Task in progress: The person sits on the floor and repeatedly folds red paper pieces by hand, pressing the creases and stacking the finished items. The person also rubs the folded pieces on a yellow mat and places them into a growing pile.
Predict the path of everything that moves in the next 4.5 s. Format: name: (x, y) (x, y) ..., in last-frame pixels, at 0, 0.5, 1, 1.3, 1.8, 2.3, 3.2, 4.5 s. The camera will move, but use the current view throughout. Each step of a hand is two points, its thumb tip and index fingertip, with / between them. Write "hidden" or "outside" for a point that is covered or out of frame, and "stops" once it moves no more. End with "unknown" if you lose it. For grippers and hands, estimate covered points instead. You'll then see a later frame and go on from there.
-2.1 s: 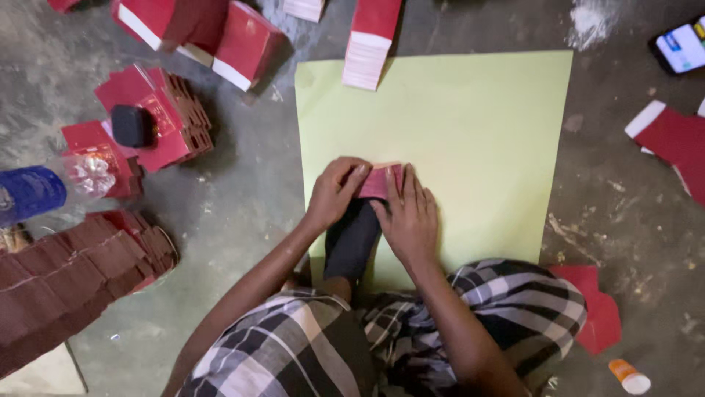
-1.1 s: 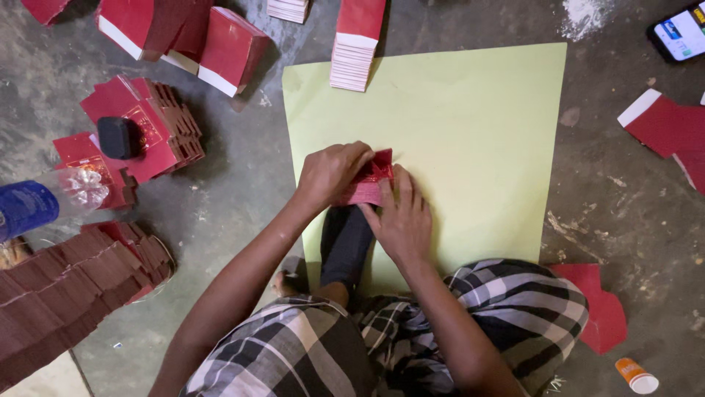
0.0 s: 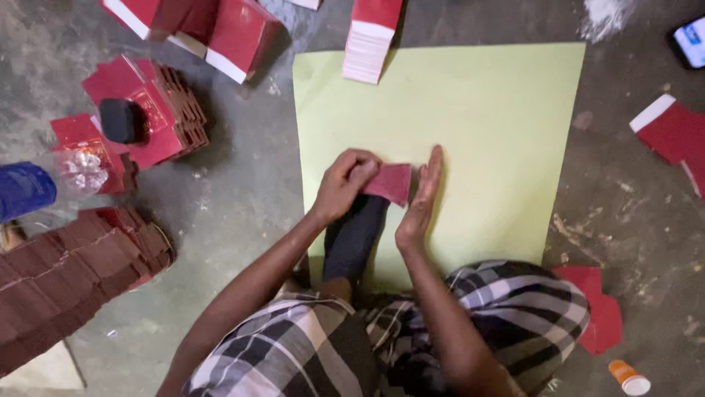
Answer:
bundle of folded red paper pieces: (386, 182) (383, 183) (383, 180) (402, 181) (379, 162) (392, 163) (394, 190) (374, 155)
left hand: (375, 164)/(378, 160) (365, 160)/(367, 161) (375, 189)/(382, 159) (402, 204)/(391, 178) (376, 171)/(367, 156) (377, 193)/(358, 128) (381, 158)/(384, 168) (365, 173)/(348, 136)
right hand: (424, 195)/(444, 147) (436, 164)/(430, 135) (435, 168)/(393, 147) (444, 136)/(411, 162) (407, 193)/(465, 157) (412, 186)/(422, 154) (451, 173)/(420, 169) (402, 164)/(409, 135)

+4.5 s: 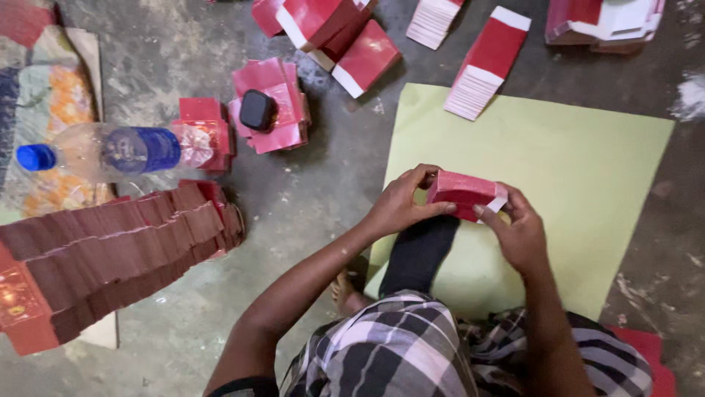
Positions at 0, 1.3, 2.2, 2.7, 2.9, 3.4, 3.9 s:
bundle of folded red paper pieces: (464, 195) (371, 46) stops
stack of red paper pieces with white flaps: (488, 63) (488, 63) (488, 78) (492, 83) (488, 85) (479, 85) (508, 265)
left hand: (446, 209)/(436, 171) (364, 64)/(349, 61) (348, 103)/(340, 94) (388, 136)/(386, 126) (398, 141)/(401, 133) (427, 156)/(424, 140) (500, 269)/(498, 251)

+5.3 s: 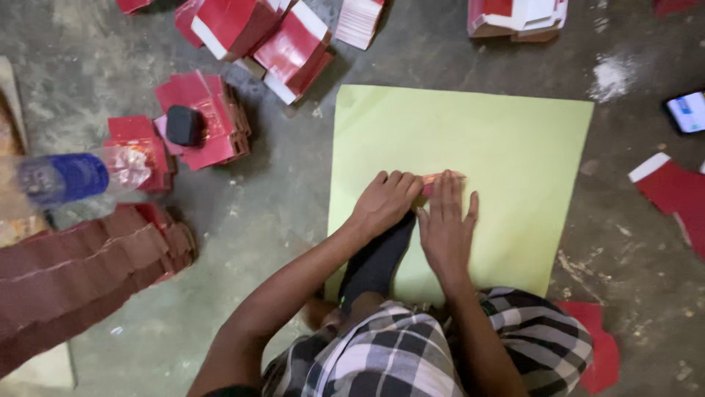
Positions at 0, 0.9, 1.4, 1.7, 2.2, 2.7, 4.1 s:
stack of red paper pieces with white flaps: (436, 186) (451, 206) (458, 205) (456, 211) (453, 206) (457, 205) (438, 205)
left hand: (408, 203)/(415, 188) (441, 209)/(451, 201) (440, 211)/(451, 203) (442, 215)/(451, 208) (439, 210)/(448, 199) (440, 218)/(445, 208) (422, 198)/(429, 183)
right hand: (419, 216)/(448, 185) (462, 209)/(461, 209) (465, 217)/(460, 217) (461, 215)/(465, 228) (455, 212)/(464, 227) (456, 216)/(460, 218) (467, 232)/(462, 217)

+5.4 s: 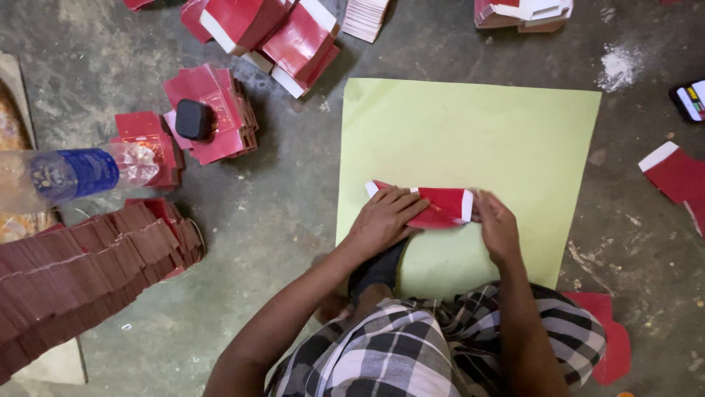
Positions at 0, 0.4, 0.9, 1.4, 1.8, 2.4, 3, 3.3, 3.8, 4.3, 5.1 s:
stack of red paper pieces with white flaps: (427, 206) (427, 205) (429, 206) (426, 203) (423, 202) (423, 200) (423, 198) (423, 197) (420, 196) (418, 196) (417, 190)
right hand: (483, 195)/(461, 203) (467, 197)/(465, 196) (465, 202)/(464, 192) (464, 199)/(465, 195) (461, 197)/(460, 193) (460, 196)/(459, 187) (454, 191)/(455, 184) (452, 193)/(454, 184) (451, 190)/(453, 183) (452, 193)/(455, 185) (447, 189)/(450, 182)

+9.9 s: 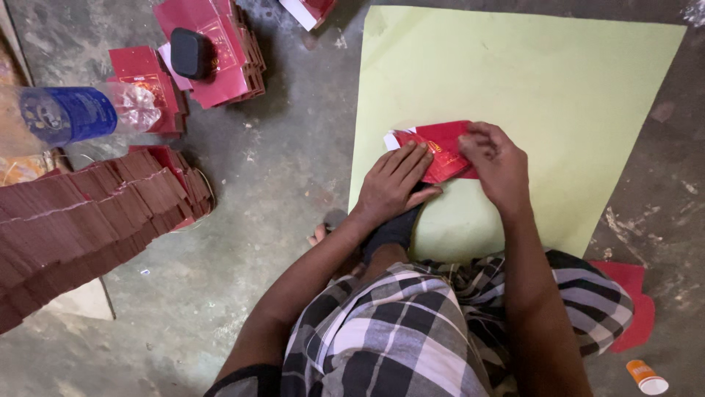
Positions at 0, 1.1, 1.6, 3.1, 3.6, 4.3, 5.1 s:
left hand: (440, 190)/(432, 147) (439, 190)/(430, 146) (436, 189)/(427, 145) (434, 187)/(422, 142) (430, 184)/(420, 143) (428, 180)/(419, 145) (428, 179)/(421, 137)
right hand: (460, 143)/(469, 131) (462, 145)/(471, 134) (458, 145)/(468, 132) (454, 142)/(463, 130) (451, 142)/(460, 132) (442, 141)/(452, 129) (457, 143)/(461, 131)

